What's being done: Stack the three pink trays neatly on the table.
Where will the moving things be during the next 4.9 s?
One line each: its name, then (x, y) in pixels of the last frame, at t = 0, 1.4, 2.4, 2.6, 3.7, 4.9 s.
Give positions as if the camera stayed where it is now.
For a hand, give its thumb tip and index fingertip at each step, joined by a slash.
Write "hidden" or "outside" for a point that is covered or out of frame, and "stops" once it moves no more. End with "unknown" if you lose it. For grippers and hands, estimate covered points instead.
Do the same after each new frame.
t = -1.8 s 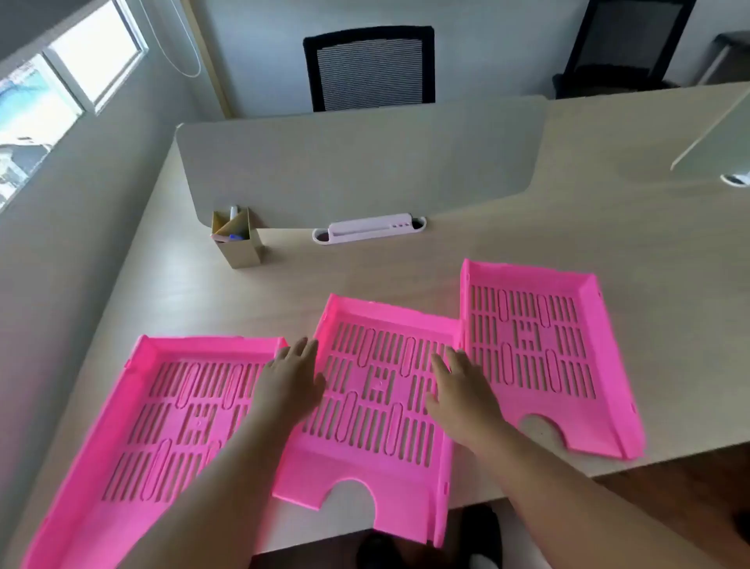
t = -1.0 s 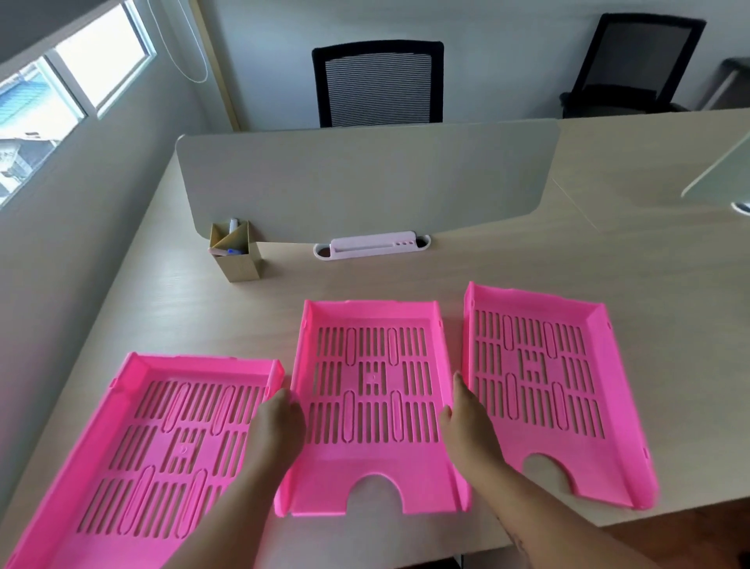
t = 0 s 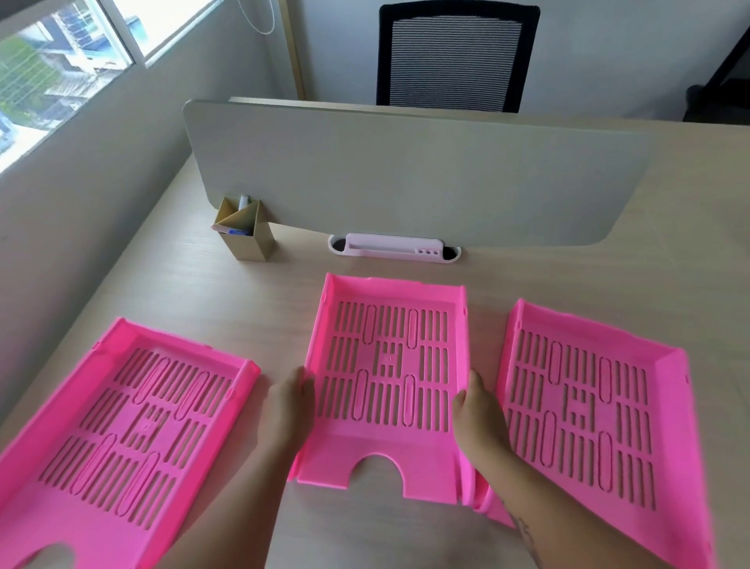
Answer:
pink plastic letter tray: (387, 378) (392, 393) stops
pink plastic letter tray: (584, 425) (547, 419) (390, 359) (387, 358) (390, 360) (400, 365)
left hand: (302, 377)/(311, 393) (503, 407)/(505, 410) (296, 347)/(300, 360) (301, 349)/(303, 354) (298, 434)/(308, 426) (303, 420)/(280, 408)
right hand: (467, 391)/(476, 368) (697, 482)/(688, 468) (481, 375)/(486, 370) (472, 374)/(475, 368) (461, 445)/(466, 426) (466, 411)/(496, 375)

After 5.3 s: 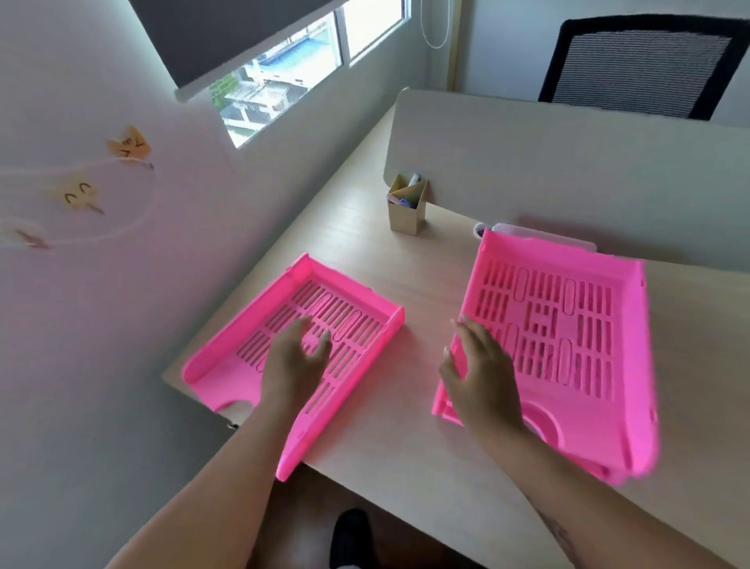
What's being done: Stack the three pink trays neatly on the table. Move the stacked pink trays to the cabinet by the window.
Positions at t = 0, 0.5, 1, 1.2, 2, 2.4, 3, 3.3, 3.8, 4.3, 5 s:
pink plastic letter tray: (530, 366) (530, 366) (530, 366) (530, 366) (530, 366) (530, 366) (530, 366) (530, 366) (530, 366) (531, 349) (323, 360)
pink plastic letter tray: (548, 340) (548, 340) (548, 340) (548, 340) (548, 340) (548, 340) (548, 340) (548, 340) (548, 340) (539, 322) (307, 314)
pink plastic letter tray: (299, 352) (309, 355) (327, 310) (375, 288) (549, 320) (546, 321) (552, 318) (552, 318) (552, 315) (547, 290) (288, 259)
left hand: (329, 335)/(311, 318) (223, 348)/(220, 340) (235, 290)/(228, 298) (278, 272)/(277, 275) (453, 317)/(456, 325) (464, 323)/(460, 326) (455, 360)/(464, 355) (458, 353)/(468, 353) (463, 356)/(462, 350) (459, 324)/(462, 331) (148, 412)/(182, 390)
right hand: (451, 355)/(457, 324) (348, 372)/(372, 360) (373, 325)/(381, 312) (437, 300)/(446, 281) (665, 343)/(662, 323) (666, 346)/(662, 313) (662, 407)/(657, 385) (646, 418)/(649, 397) (619, 413)/(613, 414) (643, 382)/(623, 376) (444, 332)/(413, 323)

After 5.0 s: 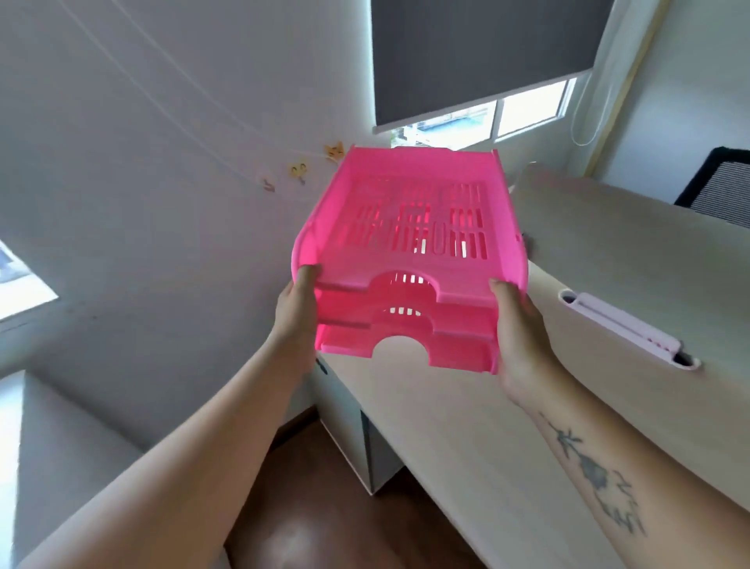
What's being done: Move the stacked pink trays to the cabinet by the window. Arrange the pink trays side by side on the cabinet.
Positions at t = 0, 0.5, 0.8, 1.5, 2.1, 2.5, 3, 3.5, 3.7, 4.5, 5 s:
pink plastic letter tray: (408, 299) (104, 394) outside outside outside stops
pink plastic letter tray: (410, 264) (65, 364) outside outside outside outside outside outside outside outside outside
pink plastic letter tray: (414, 225) (73, 307) outside outside outside outside outside outside outside outside outside
left hand: (319, 267)/(328, 275) outside outside outside outside unknown
right hand: (495, 281)/(477, 279) (121, 378)/(116, 376) outside outside outside outside unknown

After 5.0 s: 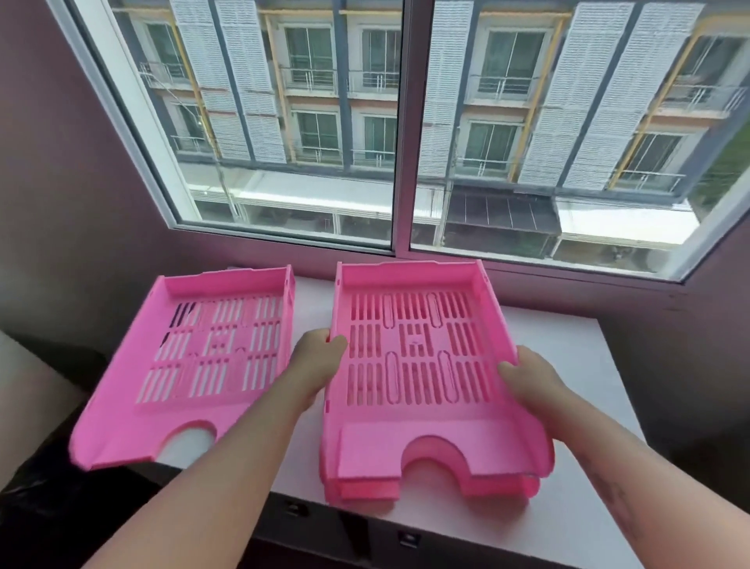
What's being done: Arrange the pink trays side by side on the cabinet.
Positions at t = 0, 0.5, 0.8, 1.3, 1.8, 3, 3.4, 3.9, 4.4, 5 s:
pink plastic letter tray: (422, 405) (422, 405) (422, 405) (422, 405) (422, 405) (389, 361) (387, 349) stops
pink plastic letter tray: (420, 364) (404, 350) (489, 352) (616, 421) (601, 435) (559, 389) (548, 378) stops
left hand: (338, 340)/(340, 352) (328, 308)/(331, 324) (403, 299)/(397, 312) (522, 359)/(516, 360) (506, 378)/(479, 348) (502, 444)/(468, 378) (496, 425)/(460, 366) (485, 431)/(453, 373) (374, 389)/(358, 345) (275, 402)/(276, 362)
right hand: (506, 368)/(495, 366) (498, 362)/(484, 359) (599, 371)/(580, 369) outside/(718, 446) (672, 461)/(688, 417) (505, 478)/(502, 422) (498, 462)/(492, 403) (522, 469)/(529, 406) (443, 398)/(462, 347) (328, 428)/(361, 378)

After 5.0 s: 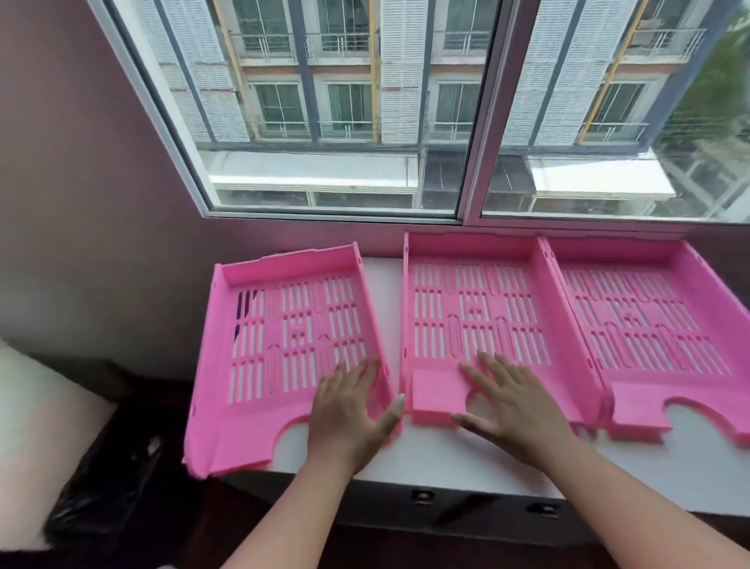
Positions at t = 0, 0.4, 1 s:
pink plastic letter tray: (293, 350) (315, 318) (325, 314)
left hand: (401, 396)/(374, 353) (401, 378)/(386, 339) (419, 378)/(390, 339)
right hand: (456, 414)/(463, 357) (452, 416)/(463, 355) (488, 381)/(507, 337)

